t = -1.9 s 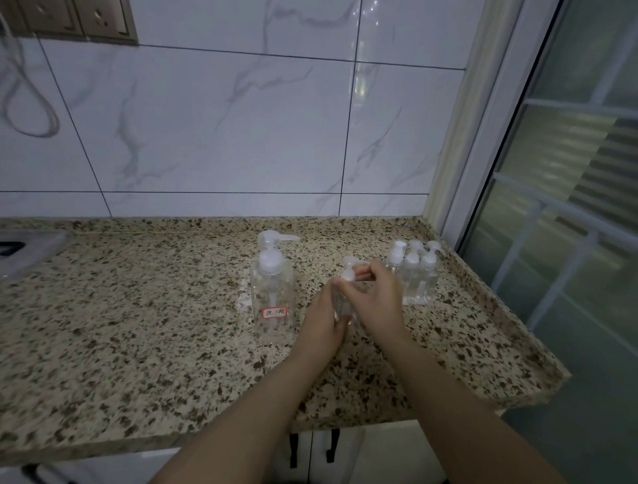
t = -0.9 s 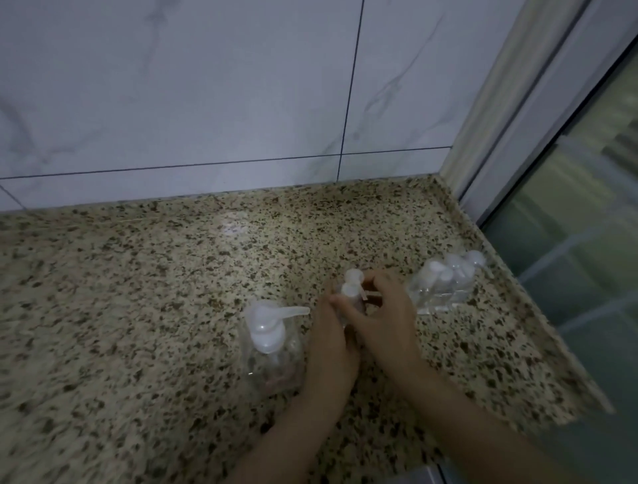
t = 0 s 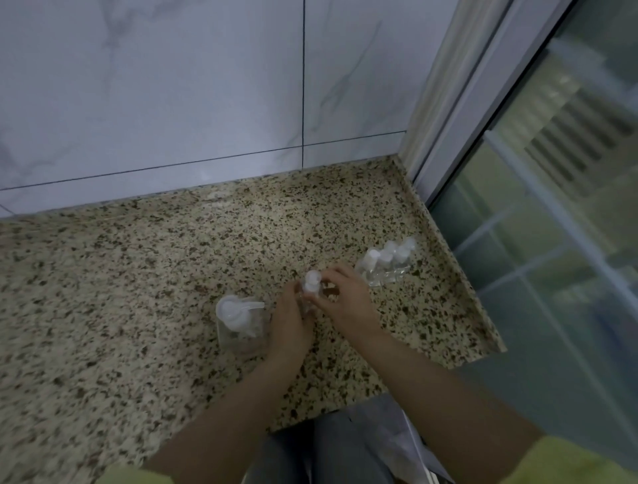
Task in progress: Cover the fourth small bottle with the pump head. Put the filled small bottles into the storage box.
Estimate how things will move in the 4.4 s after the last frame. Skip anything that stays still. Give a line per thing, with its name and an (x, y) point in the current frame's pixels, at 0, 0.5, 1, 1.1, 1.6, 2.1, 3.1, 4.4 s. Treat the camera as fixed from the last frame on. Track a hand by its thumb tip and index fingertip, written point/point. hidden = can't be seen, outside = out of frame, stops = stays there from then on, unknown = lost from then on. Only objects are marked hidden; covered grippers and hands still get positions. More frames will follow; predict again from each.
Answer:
small clear pump bottle: (311, 292) (311, 291) (316, 277) (317, 267) (301, 215) (141, 219) outside outside
small clear spray bottle: (367, 266) (367, 266) (363, 271) (363, 270) (350, 250) (227, 205) outside outside
left hand: (308, 307)/(307, 293) (319, 298)/(310, 280) (329, 285)/(308, 262) (331, 277)/(308, 254) (313, 224)/(292, 200) (157, 211)/(126, 207) outside outside
right hand: (305, 292)/(310, 282) (357, 276)/(355, 243) (363, 266)/(359, 257) (360, 268)/(358, 259) (345, 263)/(342, 242) (228, 203)/(223, 182) outside outside

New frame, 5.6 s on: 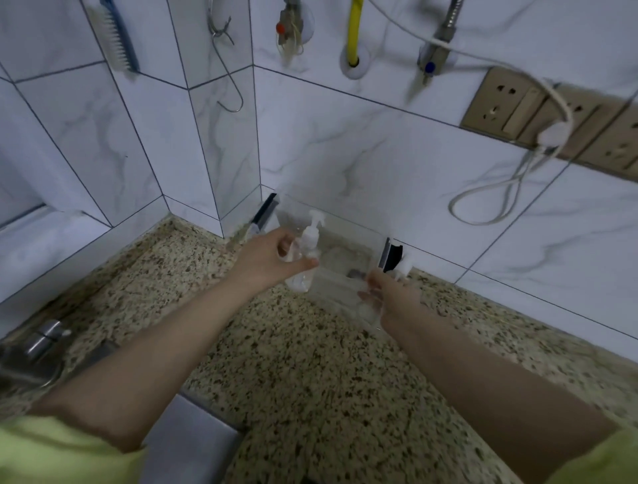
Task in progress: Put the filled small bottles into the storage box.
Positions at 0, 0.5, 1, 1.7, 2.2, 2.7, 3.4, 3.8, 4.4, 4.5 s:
small clear pump bottle: (304, 258) (406, 334) (432, 402) (406, 382) (401, 390) (397, 381) (389, 391) stops
small clear spray bottle: (396, 282) (508, 414) outside (574, 461) (433, 416) (422, 408) (421, 396) stops
clear storage box with black latches: (324, 264) (407, 333) (445, 408) (441, 420) stops
left hand: (318, 260)/(299, 247) (452, 355)/(420, 343) (494, 429)/(447, 403) (426, 416)/(408, 393) (412, 421)/(408, 407) (420, 416)/(412, 408) (601, 420)/(593, 409) outside outside outside
right hand: (363, 282)/(374, 280) (479, 407)/(485, 397) outside (549, 442)/(551, 432) (434, 424)/(443, 410) (437, 428)/(432, 407) outside outside outside outside

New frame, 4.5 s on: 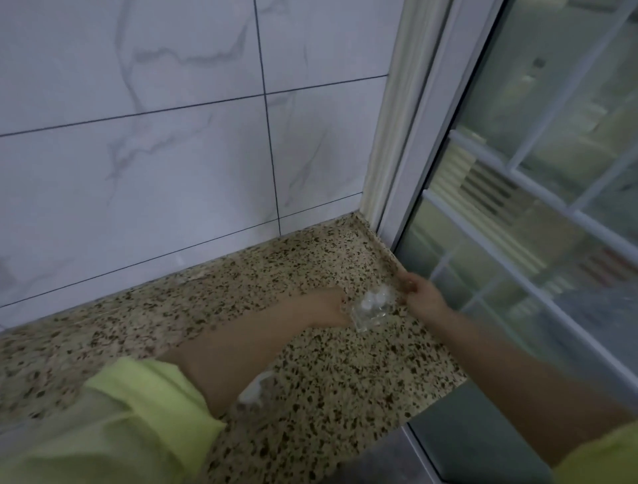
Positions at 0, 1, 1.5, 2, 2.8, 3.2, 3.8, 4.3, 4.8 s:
small clear pump bottle: (364, 310) (349, 295) (209, 293) outside outside outside stops
small clear pump bottle: (381, 305) (371, 284) (245, 264) (9, 385) outside outside outside stops
left hand: (355, 322)/(346, 297) (362, 311)/(350, 301) (220, 283)/(205, 282) outside outside outside outside outside (99, 421)/(108, 424)
right hand: (408, 298)/(397, 278) (365, 292)/(370, 282) (239, 261)/(241, 255) outside/(9, 363) outside outside outside/(35, 476) outside (159, 378)/(165, 358)

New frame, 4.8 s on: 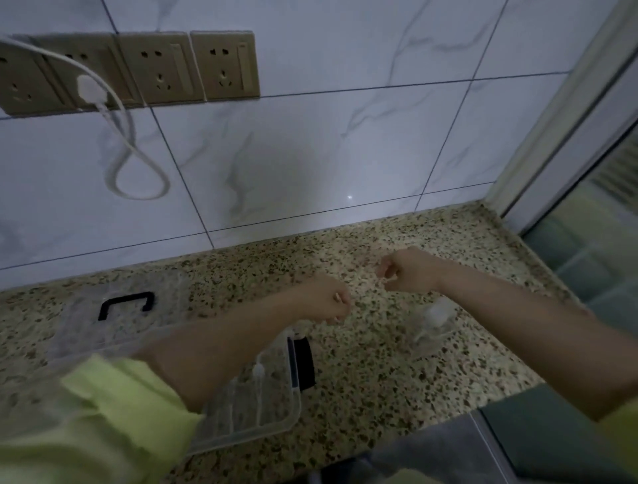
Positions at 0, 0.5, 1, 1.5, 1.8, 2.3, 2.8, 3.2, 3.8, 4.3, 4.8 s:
large clear pump bottle: (429, 327) (419, 331) (388, 296) (329, 260) (269, 286) (197, 368) (221, 390) (225, 408) stops
left hand: (351, 307)/(351, 313) (397, 328)/(390, 330) (389, 316)/(367, 269) (331, 285)/(318, 249) (274, 307)/(254, 273) (181, 395)/(176, 347) (191, 408)/(194, 366) (167, 421)/(191, 377) (166, 427)/(190, 379) (175, 433)/(193, 379) (187, 410)/(207, 374)
right hand: (384, 288)/(379, 278) (438, 341)/(409, 306) (409, 299)/(394, 265) (357, 268)/(341, 229) (295, 293)/(272, 247) (211, 386)/(191, 335) (254, 393)/(229, 355) (266, 380)/(257, 362) (268, 417)/(243, 374) (275, 391)/(261, 363) (269, 329)/(252, 320)

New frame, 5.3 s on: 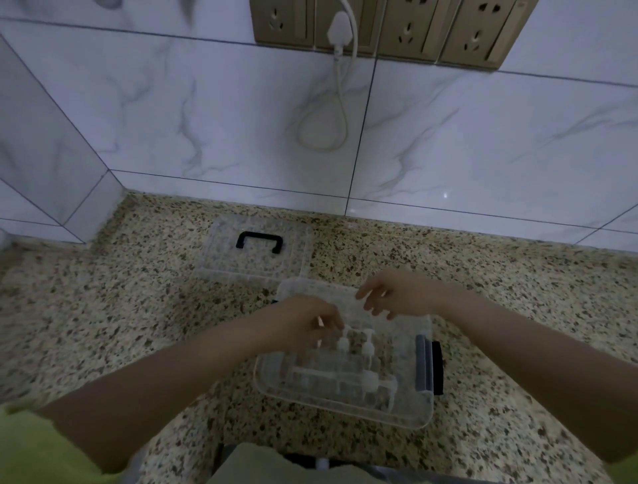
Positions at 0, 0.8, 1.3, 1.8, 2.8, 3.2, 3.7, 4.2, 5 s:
clear storage box with black latches: (347, 354) (347, 354) (347, 354) (347, 354) (347, 354) (347, 354) (342, 347) (326, 299) (326, 295)
clear lid with black handle: (256, 250) (258, 251) (261, 252) (286, 219) (358, 331) (345, 338) (344, 336) (327, 288) (326, 283)
left hand: (330, 326)/(341, 325) (211, 250)/(204, 244) (211, 250)/(200, 252) (222, 235)/(217, 232) (293, 344)/(279, 329) (280, 345)/(267, 333) (280, 352)/(271, 331) (271, 308)/(238, 270) (268, 286)/(253, 288)
right hand: (372, 299)/(357, 296) (301, 265)/(302, 257) (307, 256)/(308, 251) (340, 230)/(336, 217) (434, 351)/(449, 330) (413, 355)/(420, 333) (409, 354)/(425, 323) (391, 285)/(401, 264) (387, 286)/(388, 286)

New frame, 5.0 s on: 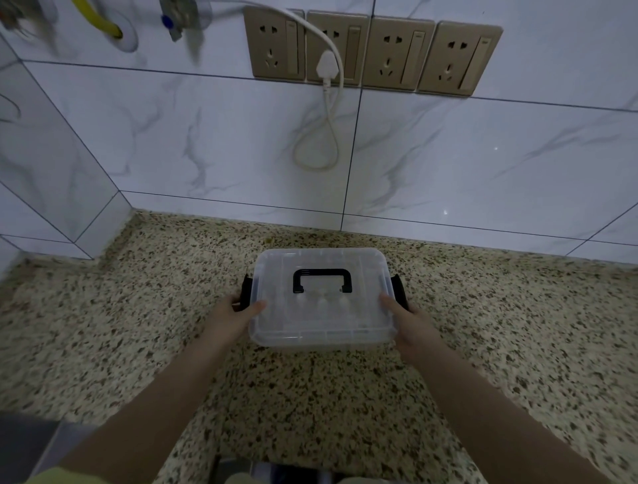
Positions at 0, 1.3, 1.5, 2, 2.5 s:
clear storage box with black latches: (322, 306) (259, 282) (214, 273) (167, 239) (152, 227)
clear lid with black handle: (322, 295) (254, 270) (209, 261) (159, 226) (142, 214)
left hand: (265, 297)/(251, 300) (202, 286)/(181, 266) (190, 286)/(167, 264) (143, 245)/(125, 227) (121, 226)/(107, 213)
right hand: (379, 296)/(380, 297) (306, 276)/(321, 261) (261, 264)/(277, 254) (202, 232)/(226, 225) (186, 221)/(213, 215)

